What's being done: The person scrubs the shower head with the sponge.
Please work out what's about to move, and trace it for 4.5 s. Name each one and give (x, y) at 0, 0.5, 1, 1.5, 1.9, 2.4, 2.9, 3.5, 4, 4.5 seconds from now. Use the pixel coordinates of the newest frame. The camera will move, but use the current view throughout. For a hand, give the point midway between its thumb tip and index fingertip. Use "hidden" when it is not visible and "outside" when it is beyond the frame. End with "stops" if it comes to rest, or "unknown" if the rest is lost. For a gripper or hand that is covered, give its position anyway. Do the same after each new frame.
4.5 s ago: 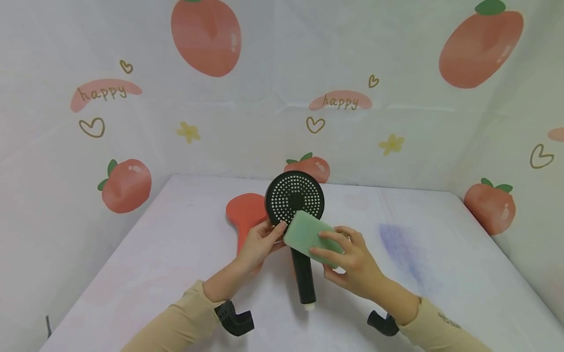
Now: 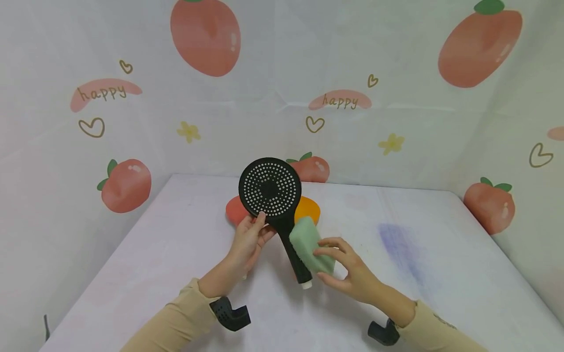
black shower head: (275, 203) (273, 203) (284, 208) (284, 211) (283, 208) (284, 210) (285, 211) (291, 213) stops
green sponge: (310, 245) (315, 257) (314, 248) (315, 250) (317, 254) (315, 257) (311, 282) (313, 255) (315, 248) (310, 256)
left hand: (263, 211) (260, 210) (278, 216) (283, 219) (280, 214) (282, 216) (281, 211) (286, 214) stops
right hand: (314, 266) (319, 276) (318, 267) (320, 271) (322, 276) (320, 281) (319, 302) (322, 276) (323, 267) (317, 276)

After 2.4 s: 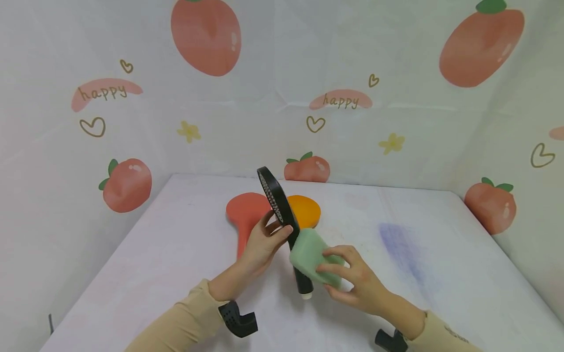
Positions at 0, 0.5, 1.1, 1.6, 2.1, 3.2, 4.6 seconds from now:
green sponge: (315, 257) (310, 282) (312, 255) (315, 248) (310, 256) (316, 239) (314, 252)
left hand: (282, 216) (281, 211) (286, 214) (284, 215) (283, 217) (278, 214) (266, 203)
right hand: (319, 282) (319, 303) (322, 277) (322, 268) (317, 277) (321, 261) (317, 274)

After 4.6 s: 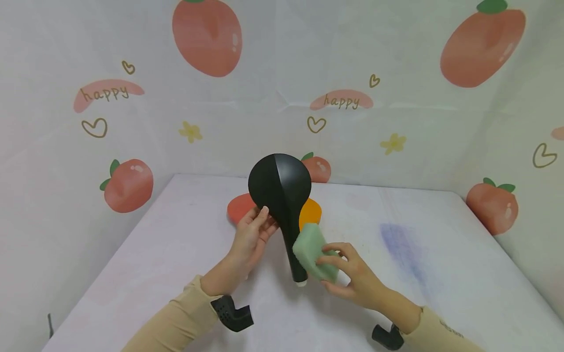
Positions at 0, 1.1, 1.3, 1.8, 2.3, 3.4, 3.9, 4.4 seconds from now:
black shower head: (284, 200) (287, 197) (283, 196) (275, 190) (266, 188) (260, 192) (267, 190) (275, 196)
green sponge: (314, 252) (315, 238) (316, 246) (319, 253) (327, 243) (322, 242) (334, 234) (335, 224)
left hand: (266, 204) (268, 203) (264, 200) (256, 195) (249, 193) (244, 195) (252, 198) (261, 203)
right hand: (317, 275) (318, 256) (320, 261) (321, 261) (332, 253) (325, 263) (337, 245) (339, 234)

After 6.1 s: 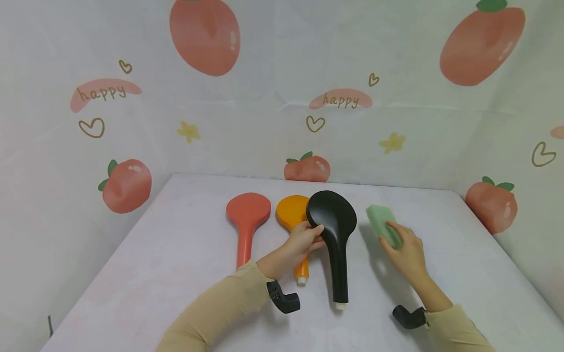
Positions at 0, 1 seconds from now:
black shower head: (334, 229) (348, 228)
left hand: (321, 227) (335, 225)

